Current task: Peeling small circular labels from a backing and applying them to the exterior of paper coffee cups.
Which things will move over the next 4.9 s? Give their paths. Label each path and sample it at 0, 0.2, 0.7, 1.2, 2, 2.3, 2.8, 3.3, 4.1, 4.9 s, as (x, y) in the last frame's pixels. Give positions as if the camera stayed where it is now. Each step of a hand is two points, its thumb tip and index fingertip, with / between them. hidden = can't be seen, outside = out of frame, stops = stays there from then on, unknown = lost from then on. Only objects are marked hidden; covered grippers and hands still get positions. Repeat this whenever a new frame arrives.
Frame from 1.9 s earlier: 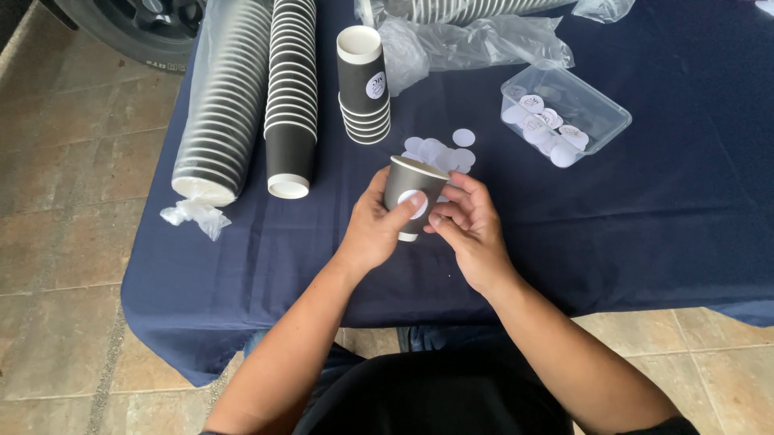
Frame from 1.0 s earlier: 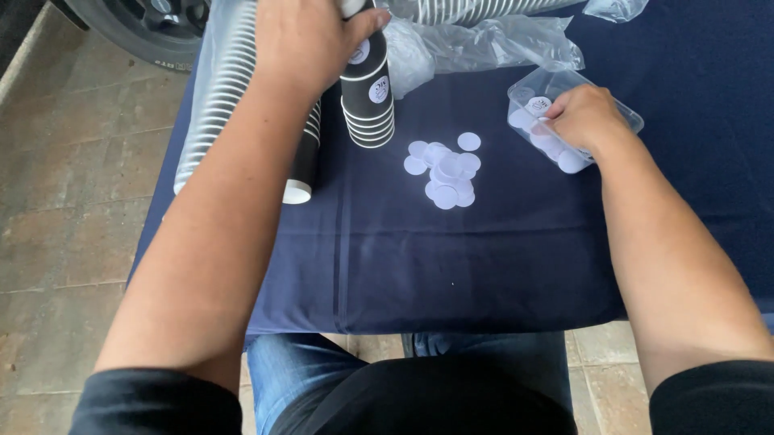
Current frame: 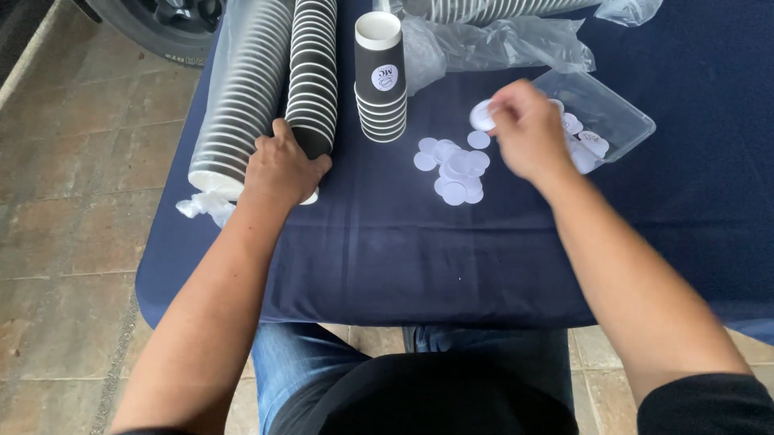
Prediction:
black paper cup: (310, 162) (310, 170) (307, 177) (315, 232) (369, 163) stops
round white MC logo sticker: (484, 116) (430, 162) (333, 170) (361, 154) (461, 153) (450, 166) (446, 165) (445, 164) stops
left hand: (328, 160)/(283, 140) (328, 166)/(277, 146) (325, 169)/(280, 153) (345, 236)/(295, 182) (441, 173)/(440, 174) (442, 161)/(448, 168) (439, 169)/(444, 171) (445, 175)/(445, 169) stops
right hand: (496, 111)/(490, 108) (439, 157)/(433, 152) (337, 156)/(335, 160) (370, 147)/(366, 141) (469, 157)/(470, 153) (451, 175)/(452, 171) (445, 179)/(449, 172) stops

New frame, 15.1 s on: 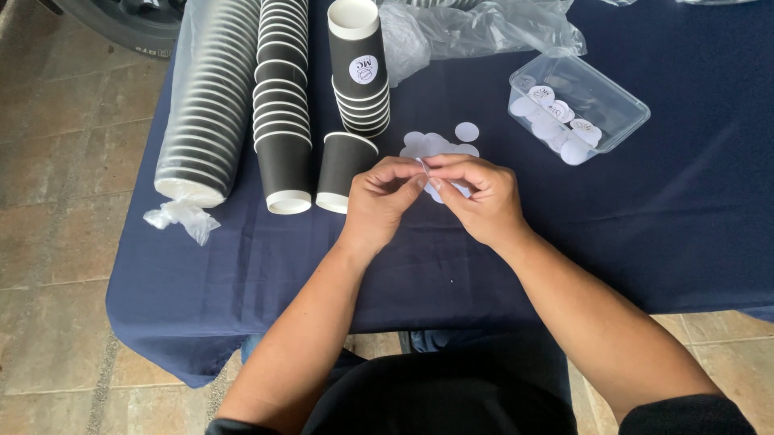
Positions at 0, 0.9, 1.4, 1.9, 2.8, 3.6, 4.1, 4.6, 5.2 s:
black paper cup: (342, 170) (342, 170) (342, 170) (342, 170) (342, 170) (371, 160) (405, 161) (410, 154) (410, 161)
round white MC logo sticker: (423, 167) (419, 172) (425, 171) (462, 154) (455, 193) (448, 154) (467, 148) (455, 154) (434, 168)
left hand: (428, 179)/(428, 169) (424, 179)/(426, 177) (423, 178)/(427, 178) (425, 173)/(427, 174) (439, 189)/(410, 165) (389, 184)/(345, 130) (395, 153)/(394, 150) (387, 140)/(407, 154) (390, 147)/(416, 154)
right hand: (432, 178)/(428, 170) (426, 185)/(425, 177) (431, 179)/(430, 177) (467, 143)/(458, 143) (450, 183)/(436, 177) (465, 155)/(461, 146) (480, 149)/(480, 139) (469, 156)/(467, 142) (447, 164)/(445, 162)

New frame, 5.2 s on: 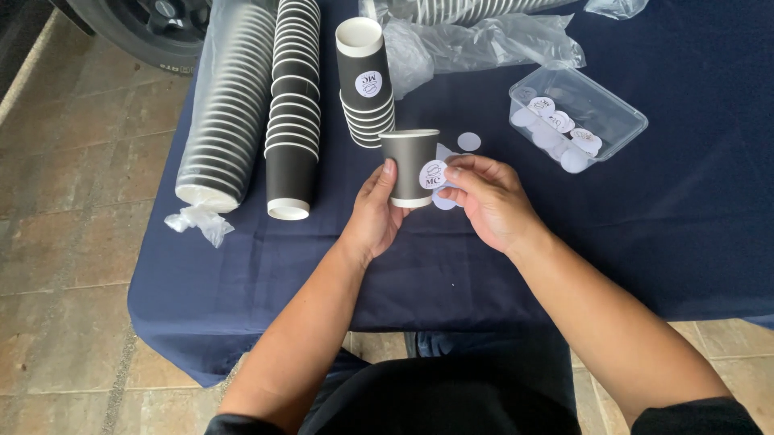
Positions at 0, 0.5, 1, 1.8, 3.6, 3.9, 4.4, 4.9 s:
black paper cup: (410, 168) (412, 173) (411, 172) (410, 176) (365, 46) (370, 62) (358, 58) (358, 58)
round white MC logo sticker: (433, 175) (425, 181) (422, 177) (414, 181) (360, 57) (359, 65) (358, 79) (358, 79)
left hand: (391, 155)/(417, 162) (395, 160)/(418, 164) (395, 162)/(416, 166) (425, 173)/(416, 172) (376, 28)/outside (393, 56)/(346, 2) (318, 175)/(272, 162) (302, 179)/(261, 174)
right hand: (445, 171)/(444, 169) (434, 177)/(436, 176) (429, 175)/(433, 175) (422, 176)/(437, 171) (557, 97)/(553, 95) (558, 83)/(558, 75) (359, 173)/(344, 155) (286, 177)/(275, 150)

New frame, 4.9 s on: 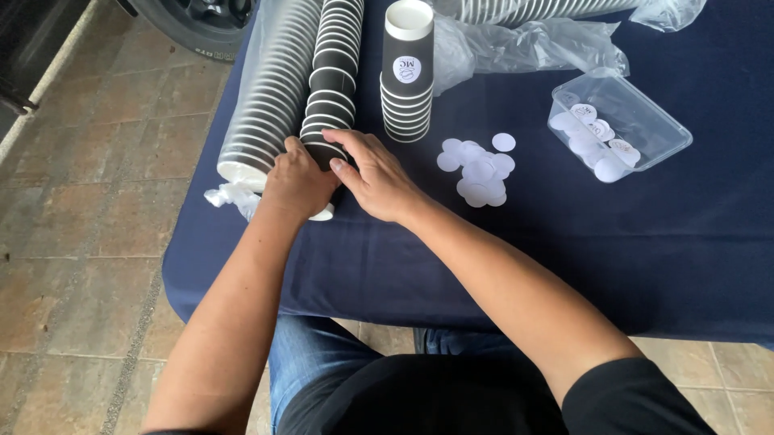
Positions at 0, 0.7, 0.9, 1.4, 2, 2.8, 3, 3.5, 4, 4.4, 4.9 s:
black paper cup: (324, 174) (372, 213) (412, 185) (406, 164) (383, 161) stops
round white MC logo sticker: hidden hidden hidden (585, 111) (589, 86) (489, 173) (486, 177) (486, 161) (481, 165) (488, 175) (478, 165)
left hand: (340, 166)/(300, 158) (395, 235)/(345, 170) (425, 207)/(393, 139) (416, 184)/(390, 124) (445, 169)/(438, 156) (480, 171)/(484, 180) (475, 175)/(479, 178) (477, 175)/(480, 174) (480, 176)/(483, 168) (483, 182)/(485, 178) (477, 171)/(479, 173)
right hand: (332, 161)/(322, 134) (548, 101)/(525, 90) (594, 109)/(586, 104) (576, 124)/(584, 104) (591, 93)/(592, 86) (501, 168)/(506, 155) (497, 170)/(504, 154) (483, 177)/(485, 167) (485, 177)/(488, 171) (494, 168)/(493, 164) (484, 176)/(485, 170)

